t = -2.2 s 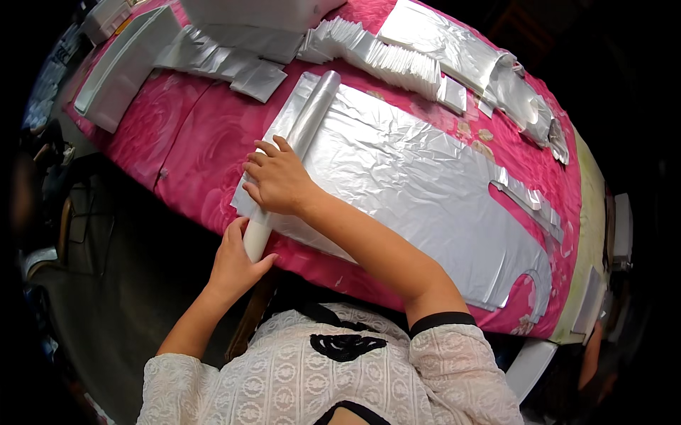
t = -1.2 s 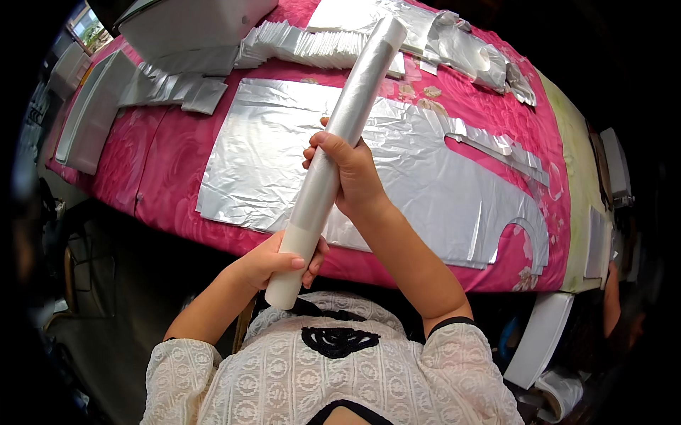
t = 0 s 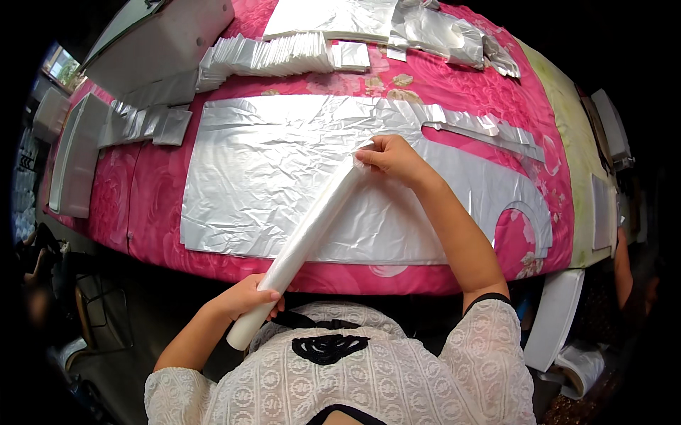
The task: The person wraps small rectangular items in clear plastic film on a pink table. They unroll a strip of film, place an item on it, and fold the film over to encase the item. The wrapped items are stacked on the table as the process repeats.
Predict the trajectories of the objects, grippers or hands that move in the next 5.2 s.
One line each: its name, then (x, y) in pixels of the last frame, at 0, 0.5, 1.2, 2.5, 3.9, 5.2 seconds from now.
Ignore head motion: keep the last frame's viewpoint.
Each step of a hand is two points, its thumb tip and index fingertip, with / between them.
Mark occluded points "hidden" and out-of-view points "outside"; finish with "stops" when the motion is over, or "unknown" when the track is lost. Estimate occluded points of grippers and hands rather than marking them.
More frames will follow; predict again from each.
white rolling tube: (301, 244) (273, 285) (341, 197) (349, 141) (351, 126) (351, 126)
thin translucent plastic apron: (319, 221) (402, 177) (353, 175) (348, 200) (350, 222) (352, 188)
left hand: (282, 297)/(288, 292) (228, 325)/(241, 306) (335, 281)/(345, 230) (348, 286)/(365, 252) (327, 241)/(344, 220) (348, 223)/(349, 190)
right hand: (356, 155)/(363, 160) (456, 124)/(456, 128) (374, 121)/(378, 124) (362, 148)/(348, 125) (365, 234)/(353, 221) (365, 207)/(357, 176)

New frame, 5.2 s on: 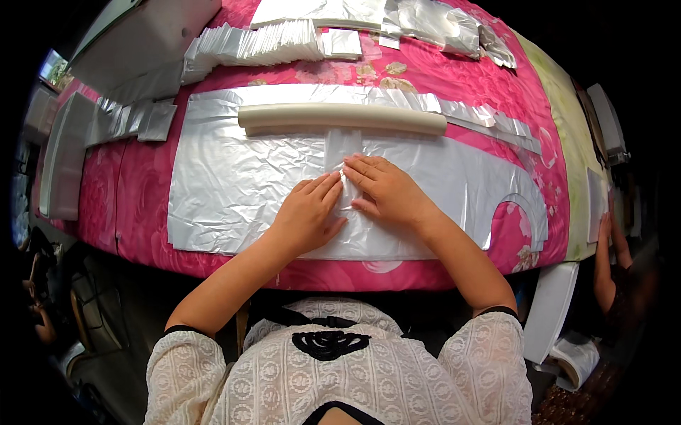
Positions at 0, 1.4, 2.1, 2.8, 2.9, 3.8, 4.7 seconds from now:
white rolling tube: (343, 117) (343, 117) (343, 117) (343, 117) (343, 117) (343, 117) (367, 177)
thin translucent plastic apron: (344, 181) (345, 215) (344, 194) (332, 190) (321, 212) (358, 32) (359, 45)
left hand: (340, 217)/(340, 183) (328, 233)/(326, 201) (348, 214)/(337, 163) (299, 280)/(306, 273) (290, 291)/(295, 290) (284, 250)/(281, 222) (382, 228)/(379, 172)
right hand: (358, 201)/(349, 168) (365, 217)/(358, 213) (355, 195)/(365, 208) (308, 220)/(302, 181) (292, 240)/(287, 199) (363, 43)/(365, 47) (417, 217)/(420, 188)

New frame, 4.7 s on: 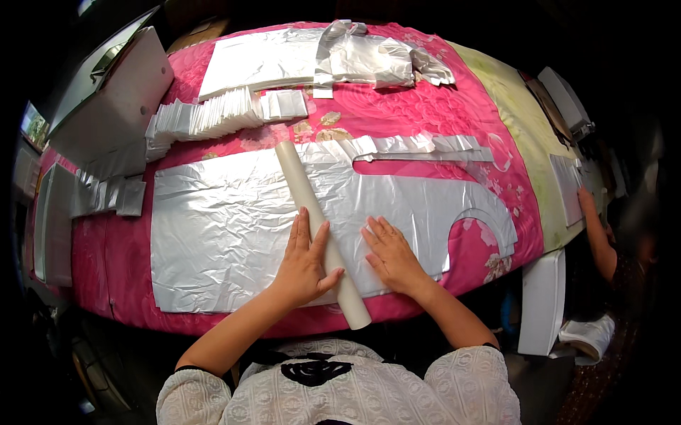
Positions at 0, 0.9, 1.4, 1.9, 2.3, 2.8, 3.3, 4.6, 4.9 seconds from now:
white rolling tube: (317, 228) (346, 241) (347, 238) (358, 252) (358, 249) (355, 250) stops
thin translucent plastic apron: (346, 212) (309, 241) (280, 235) (272, 236) (277, 232) (269, 228) (264, 226) (266, 222) (253, 235)
left hand: (340, 271)/(327, 222) (280, 250)/(283, 253) (193, 253)/(193, 252) (205, 233)/(211, 216) (338, 256)/(337, 222) (343, 264)/(338, 226) (344, 266)/(337, 229) (223, 232)/(208, 215) (172, 254)/(157, 238)
right hand: (373, 255)/(372, 227) (317, 324)/(324, 303) (361, 332)/(370, 327) (362, 329)/(367, 331) (360, 327)/(367, 331) (348, 159)/(349, 176) (479, 108)/(470, 105) (487, 140)/(481, 136) (365, 259)/(356, 229)

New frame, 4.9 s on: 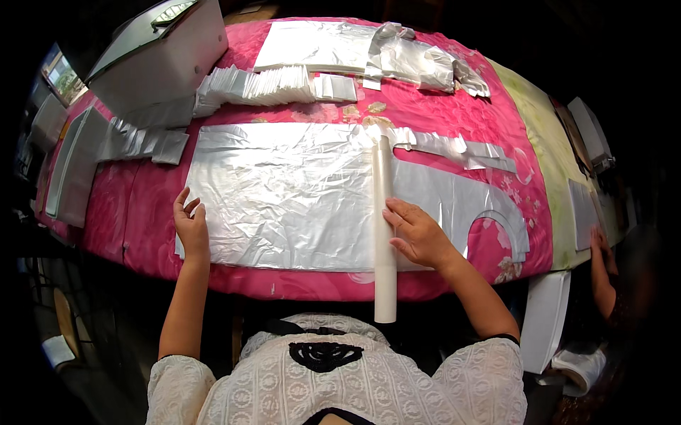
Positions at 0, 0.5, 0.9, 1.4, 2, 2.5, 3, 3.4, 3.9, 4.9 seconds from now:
white rolling tube: (384, 225) (281, 203) (224, 212) (217, 208) (298, 209) (312, 217) (297, 260) (295, 263) (293, 278) (351, 221)
thin translucent plastic apron: (293, 195) (256, 195) (227, 181) (222, 178) (309, 172) (322, 192) (318, 231) (315, 237) (373, 199) (339, 201)
left hand: (203, 206)/(189, 189) (205, 227)/(193, 206) (217, 275)/(203, 259) (225, 300)/(227, 275) (278, 297)/(305, 286) (289, 252)/(296, 264) (278, 306)/(283, 301) (276, 314)/(280, 304) (250, 298)/(262, 271) (328, 308)/(343, 265)
right hand: (393, 235)/(389, 206) (251, 318)/(229, 297) (223, 229)/(211, 206) (203, 196)/(229, 165) (290, 169)/(288, 161) (301, 194)/(308, 187) (370, 163)/(369, 164) (358, 177)/(362, 183) (419, 149)/(421, 156) (358, 232)/(355, 207)

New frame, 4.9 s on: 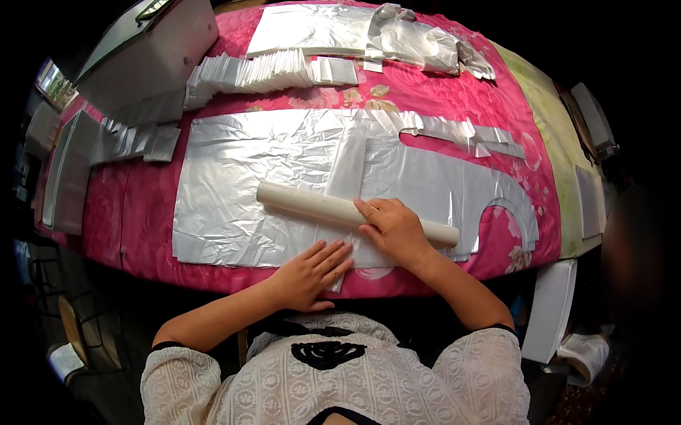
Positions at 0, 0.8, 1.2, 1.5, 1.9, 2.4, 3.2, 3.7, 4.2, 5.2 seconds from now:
white rolling tube: (356, 214) (352, 154) (353, 142) stops
thin translucent plastic apron: (343, 191) (337, 212) (336, 220) (338, 235) (339, 231) (339, 204) (339, 206) (341, 239) (333, 213) (342, 211)
left hand: (336, 305)/(350, 259) (339, 293)/(357, 268) (322, 303)/(338, 287) (319, 302)/(336, 283) (317, 251)/(332, 229) (341, 245)/(335, 202) (323, 228)/(327, 219) (328, 271)/(339, 248) (323, 223)/(309, 188) (360, 245)/(331, 185)
right hand: (364, 224)/(361, 198) (359, 167)/(349, 145) (358, 238)/(333, 222) (356, 254)/(339, 239) (355, 241)/(345, 231) (346, 206)/(354, 216) (359, 210)/(344, 191) (356, 248)/(344, 241) (353, 216)/(353, 219) (351, 226)/(364, 224)

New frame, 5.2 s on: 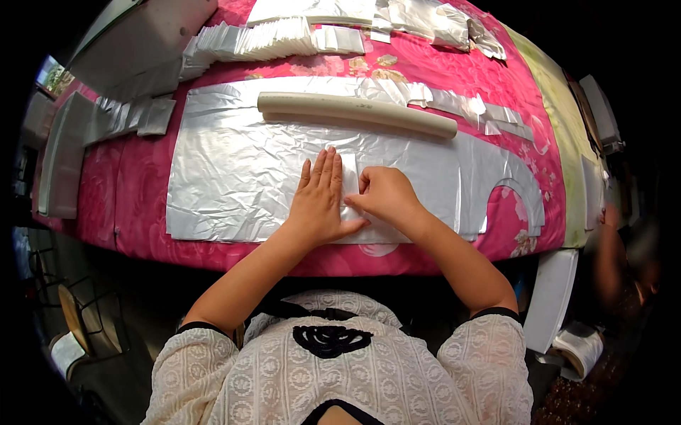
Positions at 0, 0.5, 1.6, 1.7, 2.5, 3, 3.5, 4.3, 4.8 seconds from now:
white rolling tube: (359, 110) (359, 110) (359, 110) (359, 110) (364, 171) (383, 174) (387, 179) (393, 187) (400, 191)
thin translucent plastic apron: (345, 183) (337, 172) (364, 35) (363, 44) stops
thin translucent plastic apron: (298, 159) (298, 159) (298, 159) (298, 159) (298, 159) (410, 171) (444, 182) (314, 168) (331, 156)
left hand: (363, 220)/(333, 156) (290, 255)/(297, 251) (277, 275)/(281, 260) (277, 275)/(281, 261) (360, 221)/(354, 165) (386, 217)/(389, 165) (395, 205)/(391, 165) (216, 161)/(219, 159) (370, 192)/(386, 157)
right hand: (354, 199)/(368, 197) (305, 196)/(308, 159) (366, 39)/(372, 40) (366, 45)/(376, 45) (387, 219)/(392, 192) (513, 182)/(516, 175) (435, 192)/(444, 190) (391, 281)/(408, 276) (393, 284)/(407, 281)

